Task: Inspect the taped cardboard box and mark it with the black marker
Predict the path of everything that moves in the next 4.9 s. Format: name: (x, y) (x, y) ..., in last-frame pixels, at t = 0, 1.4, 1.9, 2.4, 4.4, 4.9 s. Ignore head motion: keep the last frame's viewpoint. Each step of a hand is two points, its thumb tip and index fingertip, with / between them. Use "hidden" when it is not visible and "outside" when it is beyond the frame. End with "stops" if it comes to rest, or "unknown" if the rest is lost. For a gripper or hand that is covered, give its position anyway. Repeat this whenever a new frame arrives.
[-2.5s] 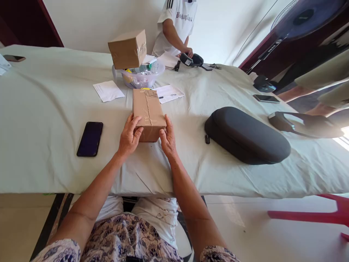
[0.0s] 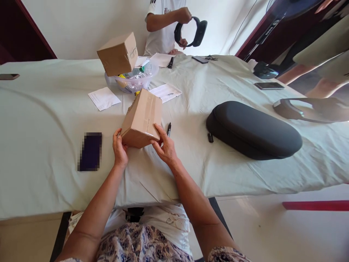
taped cardboard box with black scribble: (142, 119) (142, 121) (144, 128) (135, 126) stops
left hand: (119, 135)/(120, 129) (135, 139)/(127, 132) (143, 147)/(131, 135) (128, 140)/(123, 131) outside unknown
right hand: (151, 140)/(153, 125) (151, 139)/(157, 125) (150, 147)/(158, 134) (147, 144)/(151, 129) (150, 141)/(149, 129) (150, 141)/(148, 129)

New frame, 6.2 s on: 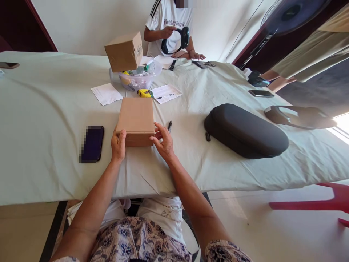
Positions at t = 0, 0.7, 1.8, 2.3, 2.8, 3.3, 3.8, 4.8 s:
taped cardboard box with black scribble: (136, 121) (139, 117) (135, 115) (136, 113) (141, 116) (142, 116) (141, 115) (139, 116)
left hand: (122, 130)/(124, 128) (112, 128)/(116, 121) (115, 127)/(129, 125) (122, 130)/(121, 129) (140, 138)/(120, 123) (140, 137)/(120, 122) (124, 132)/(119, 118) (116, 131)/(119, 123)
right hand: (150, 136)/(152, 124) (153, 137)/(154, 124) (141, 144)/(148, 123) (148, 138)/(150, 126) (141, 142)/(141, 137) (136, 146)/(139, 138) (157, 129)/(166, 122) (168, 129)/(167, 133)

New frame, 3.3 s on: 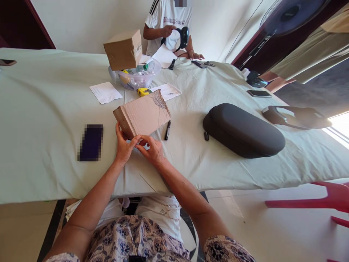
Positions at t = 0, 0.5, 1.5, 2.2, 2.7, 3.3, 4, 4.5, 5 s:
taped cardboard box with black scribble: (142, 115) (140, 114) (138, 115) (134, 115) (137, 115) (139, 118) (136, 117) (139, 116) (134, 117)
left hand: (139, 135)/(119, 121) (123, 130)/(118, 117) (115, 130)/(118, 121) (98, 124)/(114, 120) (119, 127)/(117, 124) (141, 136)/(112, 124) (137, 133)/(110, 123) (125, 130)/(115, 121) (113, 127)/(115, 125)
right hand: (136, 145)/(138, 137) (156, 128)/(165, 121) (167, 128)/(166, 132) (164, 131)/(162, 124) (156, 131)/(165, 124) (142, 136)/(167, 123) (161, 130)/(163, 124) (169, 129)/(166, 125) (167, 131)/(164, 125)

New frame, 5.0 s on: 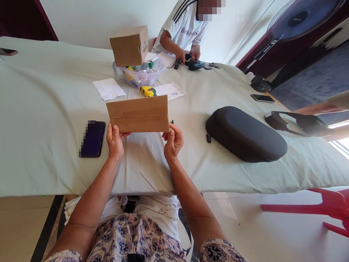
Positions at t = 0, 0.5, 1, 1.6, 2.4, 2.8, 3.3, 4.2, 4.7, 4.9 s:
taped cardboard box with black scribble: (139, 114) (146, 112) (154, 110) (150, 112) (133, 110) (130, 109) (135, 108) (142, 103) stops
left hand: (116, 124)/(118, 122) (118, 124)/(122, 125) (124, 125)/(122, 121) (128, 127)/(129, 122) (115, 124)/(123, 124) (116, 124)/(122, 121) (143, 136)/(119, 117) (135, 130)/(131, 127) (138, 135)/(126, 117) (145, 140)/(126, 118)
right hand: (171, 130)/(167, 125) (178, 126)/(178, 121) (179, 126)/(174, 127) (165, 127)/(165, 126) (148, 137)/(152, 124) (147, 139)/(154, 123) (149, 137)/(156, 122) (160, 135)/(162, 126) (156, 136)/(153, 130) (154, 137)/(154, 131)

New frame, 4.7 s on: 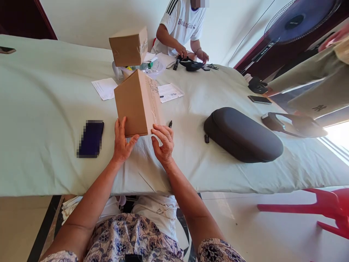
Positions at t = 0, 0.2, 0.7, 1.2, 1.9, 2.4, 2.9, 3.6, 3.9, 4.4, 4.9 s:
taped cardboard box with black scribble: (137, 104) (138, 104) (139, 105) (138, 107) (141, 111) (142, 113) (129, 109) (137, 114) (138, 114) (143, 115) (142, 113)
left hand: (137, 135)/(124, 117) (143, 140)/(125, 118) (145, 144)/(127, 118) (137, 145)/(124, 119) unknown
right hand: (154, 136)/(151, 130) (152, 137)/(152, 131) (152, 136)/(150, 135) (146, 141)/(141, 140) (159, 133)/(157, 131) (153, 141)/(157, 126) (146, 137)/(149, 129) (140, 145)/(139, 131) (138, 146)/(135, 132) (147, 135)/(151, 131) (165, 126)/(172, 121)

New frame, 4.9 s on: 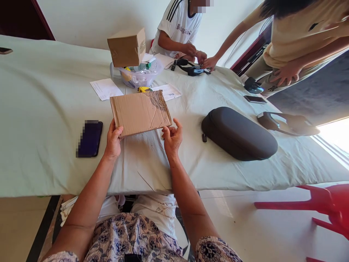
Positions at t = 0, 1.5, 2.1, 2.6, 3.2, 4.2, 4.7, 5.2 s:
taped cardboard box with black scribble: (141, 113) (135, 111) (135, 113) (141, 114) (137, 112) (137, 117) (137, 117) (138, 120)
left hand: (122, 127)/(120, 117) (102, 121)/(115, 117) (118, 124)/(117, 122) (138, 134)/(117, 120) (135, 131)/(113, 119) (123, 129)/(109, 121) (134, 132)/(108, 123) (121, 127)/(110, 120)
right hand: (164, 126)/(171, 121) (165, 127)/(163, 122) (163, 128)/(162, 125) (146, 132)/(168, 121) (162, 128)/(163, 122) (161, 130)/(165, 131) (151, 132)/(164, 130) (166, 128)/(164, 128)

